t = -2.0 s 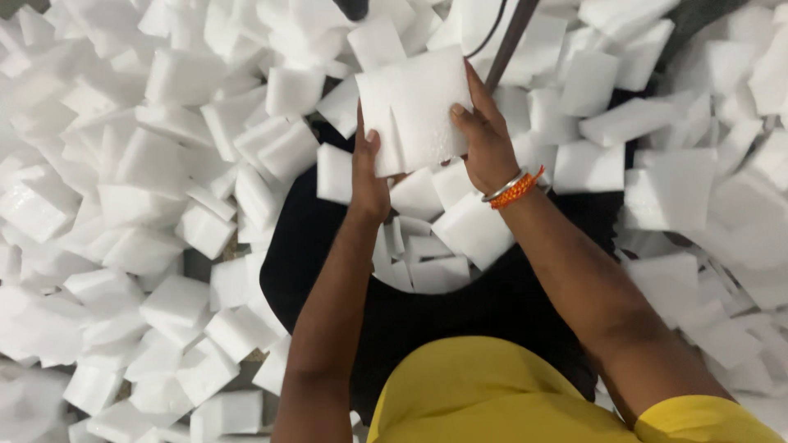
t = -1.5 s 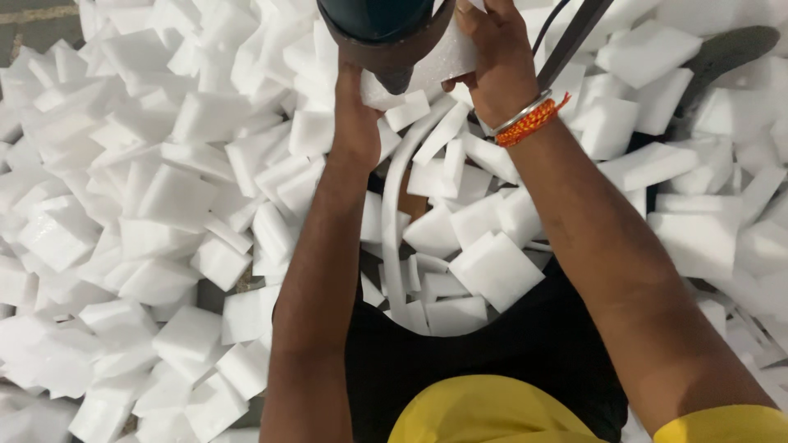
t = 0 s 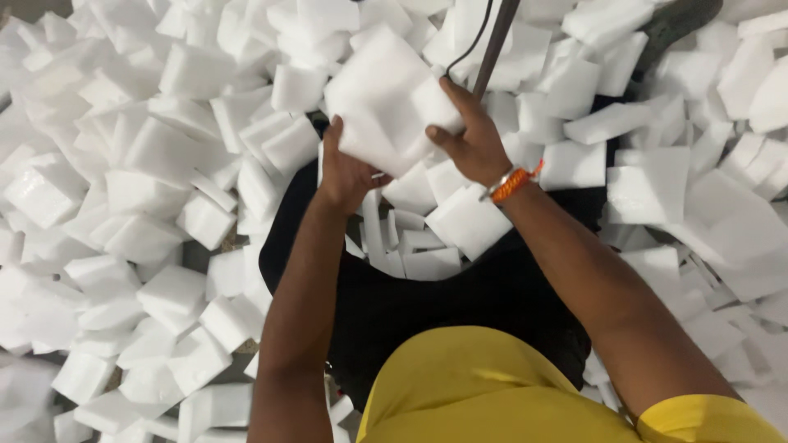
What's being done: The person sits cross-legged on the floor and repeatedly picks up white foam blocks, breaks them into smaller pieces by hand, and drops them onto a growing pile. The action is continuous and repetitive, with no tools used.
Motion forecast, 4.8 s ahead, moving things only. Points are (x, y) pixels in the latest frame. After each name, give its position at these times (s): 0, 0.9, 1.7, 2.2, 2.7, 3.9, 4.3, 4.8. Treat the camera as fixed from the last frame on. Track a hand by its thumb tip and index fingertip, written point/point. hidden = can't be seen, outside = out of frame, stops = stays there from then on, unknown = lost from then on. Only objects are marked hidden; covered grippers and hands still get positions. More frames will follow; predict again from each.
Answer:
white foam corner piece: (392, 101) (399, 51) (256, 268) hidden hidden hidden hidden hidden
small white foam square: hidden hidden hidden hidden hidden (205, 230) (407, 259) (400, 257)
left hand: (334, 117)/(377, 117) (339, 66)/(370, 61) (221, 321)/(217, 315) (170, 341)/(129, 343) (217, 343)/(189, 321) (213, 271)/(160, 255) (379, 268)/(379, 230) (388, 264)/(374, 231)
right hand: (428, 128)/(443, 78) (445, 76)/(453, 31) (346, 270)/(343, 222) (372, 238)/(370, 229) (442, 385)/(388, 381) (562, 199)/(506, 189) (482, 222)/(491, 211) (391, 177)/(382, 168)

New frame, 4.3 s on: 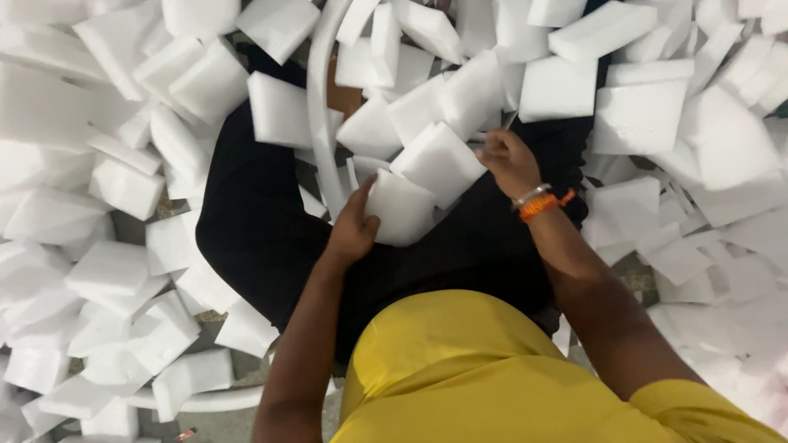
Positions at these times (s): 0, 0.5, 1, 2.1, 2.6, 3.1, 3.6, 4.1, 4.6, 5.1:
small white foam square: (400, 207) (394, 207) (384, 204) (368, 160) (366, 175) (385, 170) (386, 163) (387, 156) stops
L-shaped white foam piece: hidden hidden hidden (406, 182) (427, 198) (448, 242) (397, 149) outside outside outside
left hand: (368, 217)/(362, 172) (377, 211)/(356, 173) (366, 205)/(342, 175) (364, 189)/(351, 167) (347, 187)/(336, 169) (366, 188)/(347, 167) (378, 194)/(374, 171) (294, 49)/(280, 31) outside outside
right hand: (480, 151)/(488, 137) (367, 99)/(354, 88) (406, 86)/(395, 65) (420, 205)/(434, 149) (440, 242)/(456, 246) (451, 264)/(468, 266) (418, 205)/(409, 198) outside outside outside

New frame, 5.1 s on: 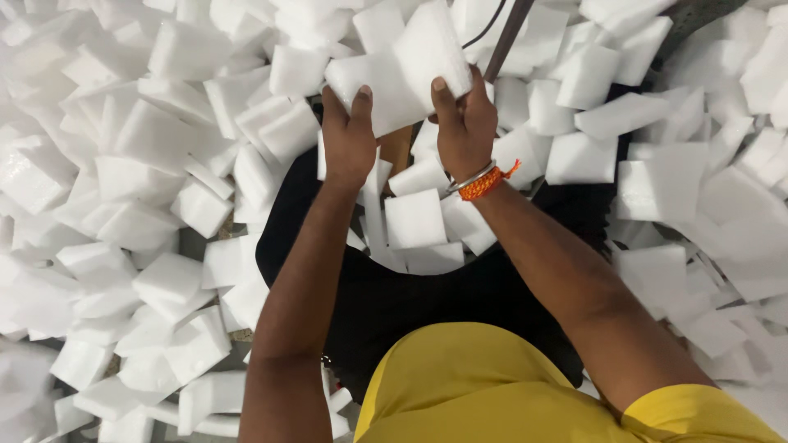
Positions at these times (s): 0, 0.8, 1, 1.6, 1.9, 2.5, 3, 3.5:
small white foam square: (415, 219) (415, 219) (427, 225) (412, 215) (407, 208) (403, 210) (399, 201) (366, 45)
L-shaped white foam piece: (400, 74) (461, 153) (516, 186) (505, 208) (467, 209) (450, 222) (445, 198) (428, 25)
left hand: (363, 90)/(352, 73) (398, 183)/(394, 167) (433, 230)/(397, 185) (409, 224)/(380, 207) (414, 220)/(393, 199) (418, 248)/(395, 182) (403, 213)/(392, 170) (344, 56)/(341, 13)
right hand: (438, 80)/(449, 60) (460, 206)/(459, 185) (528, 208)/(545, 182) (505, 226)/(519, 192) (485, 228)/(517, 186) (478, 232)/(500, 181) (467, 198)/(481, 154) (455, 8)/outside

